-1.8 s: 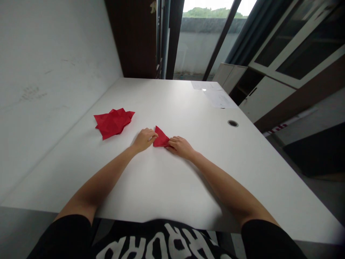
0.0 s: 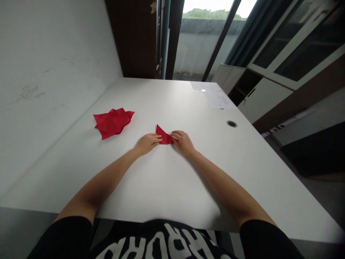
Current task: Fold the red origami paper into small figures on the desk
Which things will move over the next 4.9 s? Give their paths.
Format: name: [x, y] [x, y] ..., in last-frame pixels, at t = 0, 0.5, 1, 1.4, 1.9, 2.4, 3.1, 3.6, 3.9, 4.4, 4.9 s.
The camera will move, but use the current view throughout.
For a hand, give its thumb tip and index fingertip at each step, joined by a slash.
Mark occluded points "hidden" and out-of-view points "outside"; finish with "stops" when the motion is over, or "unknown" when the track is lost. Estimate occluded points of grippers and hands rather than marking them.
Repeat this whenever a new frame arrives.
folded red origami paper: [163, 136] [160, 134] [162, 136] [164, 132] [163, 128] [163, 132] [170, 139] [166, 143] [166, 144] [167, 140] [162, 143]
left hand: [158, 142]/[164, 141] [154, 138]/[157, 134] [156, 140]/[158, 131] [158, 140]/[159, 130] [158, 132]/[158, 129] [157, 133]/[159, 135] [164, 138]/[164, 134] [168, 142]/[164, 129] [164, 143]/[166, 131] [162, 141]/[164, 134] [157, 145]/[163, 138]
right hand: [174, 139]/[169, 136] [171, 141]/[168, 136] [171, 140]/[173, 140] [173, 139]/[174, 138] [171, 141]/[171, 141] [170, 136]/[172, 134] [168, 139]/[169, 139] [170, 142]/[167, 137] [174, 141]/[168, 134] [176, 141]/[169, 136] [169, 146]/[163, 142]

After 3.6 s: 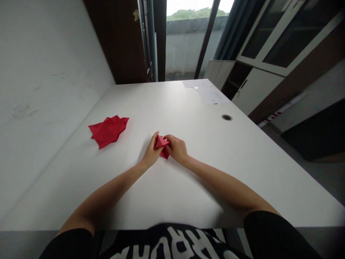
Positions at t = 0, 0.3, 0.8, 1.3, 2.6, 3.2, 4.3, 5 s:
folded red origami paper: [163, 145] [163, 146] [163, 143] [160, 145] [159, 145] [160, 146] [159, 147] [158, 151]
left hand: [164, 145]/[159, 132] [161, 146]/[161, 133] [158, 144]/[160, 137] [155, 148]/[160, 141] [155, 148]/[156, 148] [155, 144]/[153, 147] [156, 143]/[157, 143] [155, 144]/[156, 144]
right hand: [166, 144]/[163, 139] [170, 143]/[164, 136] [172, 142]/[165, 138] [167, 147]/[160, 144] [166, 148]/[162, 146] [166, 141]/[168, 145] [164, 143]/[168, 141] [165, 142]/[163, 140]

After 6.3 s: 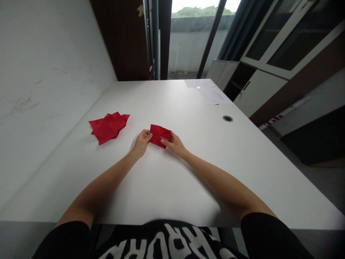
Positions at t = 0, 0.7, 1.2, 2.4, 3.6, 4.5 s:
folded red origami paper: [160, 136] [160, 138] [161, 144] [163, 140] stops
left hand: [153, 134]/[151, 134] [151, 138]/[154, 139] [154, 145]/[158, 143] [157, 143]/[163, 140] [164, 148]/[165, 138] [162, 146]/[165, 142]
right hand: [162, 140]/[162, 133] [166, 140]/[165, 140] [165, 146]/[163, 144] [165, 139]/[170, 139] [172, 135]/[173, 132] [173, 132]/[175, 133]

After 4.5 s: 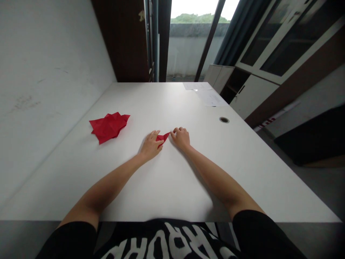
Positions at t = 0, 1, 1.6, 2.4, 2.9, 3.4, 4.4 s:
left hand: [162, 145]/[164, 142] [158, 141]/[163, 138] [159, 139]/[164, 132] [157, 139]/[159, 131] [161, 138]/[160, 132] [160, 142]/[161, 132] [165, 143]/[164, 131]
right hand: [172, 132]/[174, 133] [172, 131]/[170, 134] [164, 137]/[162, 138] [159, 143]/[159, 134] [162, 140]/[160, 137] [163, 139]/[161, 135] [167, 139]/[163, 134]

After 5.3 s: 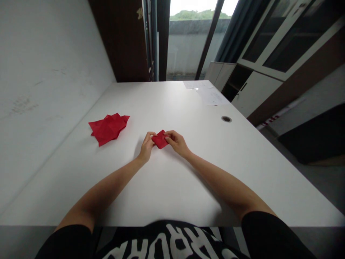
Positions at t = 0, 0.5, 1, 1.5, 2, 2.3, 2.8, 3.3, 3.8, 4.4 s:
folded red origami paper: [160, 140] [161, 139] [161, 141] [160, 147] [157, 144] [158, 145] [159, 145] [163, 140] [163, 140] [162, 144]
left hand: [154, 140]/[155, 136] [158, 137]/[160, 137] [158, 137]/[160, 137] [159, 138]/[158, 142] [153, 134]/[153, 140] [156, 136]/[155, 142] [158, 137]/[157, 142] [160, 138]/[160, 135] stops
right hand: [166, 138]/[164, 136] [165, 137]/[166, 135] [164, 139]/[166, 141] [163, 140]/[166, 147] [164, 142]/[161, 139] [162, 148]/[157, 144] [162, 144]/[162, 145] [166, 138]/[167, 141] [167, 136]/[167, 135] [166, 138]/[165, 140]

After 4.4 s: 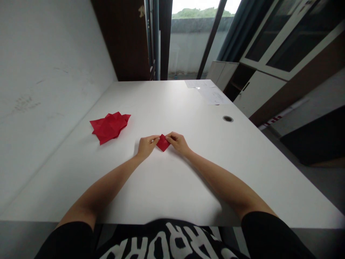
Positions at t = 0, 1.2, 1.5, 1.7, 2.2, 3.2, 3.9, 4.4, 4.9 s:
folded red origami paper: [163, 143] [162, 137] [163, 134] [164, 135] [160, 140] [163, 139] [161, 140] stops
right hand: [167, 137]/[165, 139] [164, 140]/[164, 139] [164, 140]/[164, 138] [164, 139]/[165, 140] [165, 143]/[164, 142] [167, 139]/[167, 139] [166, 140]/[165, 141] [166, 137]/[165, 138] [163, 140]/[163, 132]

